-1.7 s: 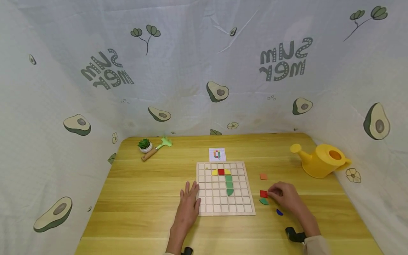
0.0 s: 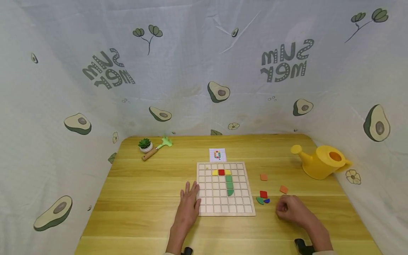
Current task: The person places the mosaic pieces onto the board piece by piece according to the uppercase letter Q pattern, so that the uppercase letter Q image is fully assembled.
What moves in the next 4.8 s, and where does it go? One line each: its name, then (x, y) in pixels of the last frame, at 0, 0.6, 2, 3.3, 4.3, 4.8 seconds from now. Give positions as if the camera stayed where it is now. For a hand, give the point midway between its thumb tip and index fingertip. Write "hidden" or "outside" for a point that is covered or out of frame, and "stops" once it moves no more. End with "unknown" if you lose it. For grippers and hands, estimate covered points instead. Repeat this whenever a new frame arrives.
blue semicircle mosaic piece: (266, 201) (267, 201) (264, 198) (234, 197) (232, 200) (232, 200)
right hand: (285, 214) (275, 204) (272, 201) (241, 199) (239, 200) (241, 203)

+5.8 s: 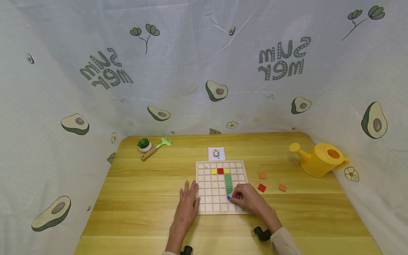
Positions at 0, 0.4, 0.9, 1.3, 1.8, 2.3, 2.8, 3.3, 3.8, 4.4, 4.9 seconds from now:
red square mosaic piece: (262, 188) (262, 188) (262, 188) (262, 188) (261, 187) (259, 188) (256, 188) (240, 190) (228, 190) (223, 191) (223, 191)
right hand: (239, 202) (239, 202) (260, 189) (271, 189) (270, 192) (269, 190) (266, 187) (249, 188) (236, 189) (231, 191) (231, 193)

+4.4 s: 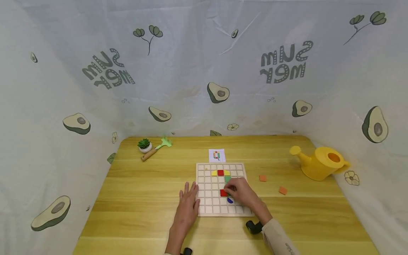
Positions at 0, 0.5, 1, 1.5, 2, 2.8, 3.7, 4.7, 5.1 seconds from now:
green quarter-circle mosaic piece: (259, 201) (259, 201) (259, 201) (259, 201) (259, 200) (258, 199) (259, 198) (257, 199) (251, 198)
right hand: (231, 193) (231, 195) (231, 196) (231, 195) (246, 194) (266, 202) (267, 201) (266, 203) (258, 197)

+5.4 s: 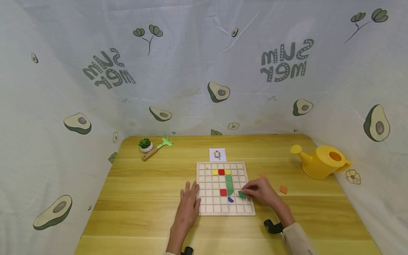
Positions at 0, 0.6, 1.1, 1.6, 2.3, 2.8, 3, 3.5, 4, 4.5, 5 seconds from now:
green quarter-circle mosaic piece: (242, 195) (224, 191) (217, 192) stops
right hand: (249, 193) (230, 190) (223, 191) (223, 192) (223, 195) (224, 193) (228, 191) (263, 185) (287, 187) (291, 187) (293, 190)

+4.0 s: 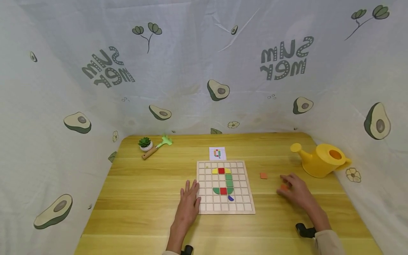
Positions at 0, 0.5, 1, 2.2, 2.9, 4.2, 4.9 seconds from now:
orange square mosaic piece: (284, 187) (284, 187) (284, 186) (278, 187) (249, 182) (216, 184) (215, 184)
right hand: (287, 186) (291, 186) (293, 188) (286, 185) (255, 180) (222, 183) (222, 185)

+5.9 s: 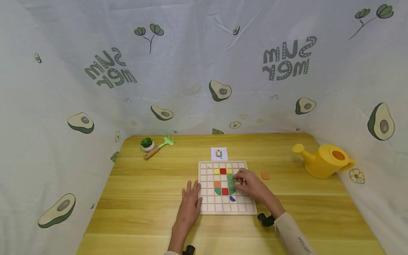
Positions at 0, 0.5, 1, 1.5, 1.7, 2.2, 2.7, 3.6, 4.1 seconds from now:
orange square mosaic piece: (266, 176) (266, 176) (266, 176) (266, 176) (266, 177) (266, 177) (265, 177) (231, 174) (220, 177)
right hand: (240, 185) (267, 178) (273, 179) (273, 178) (273, 178) (273, 178) (272, 177) (238, 174) (226, 176)

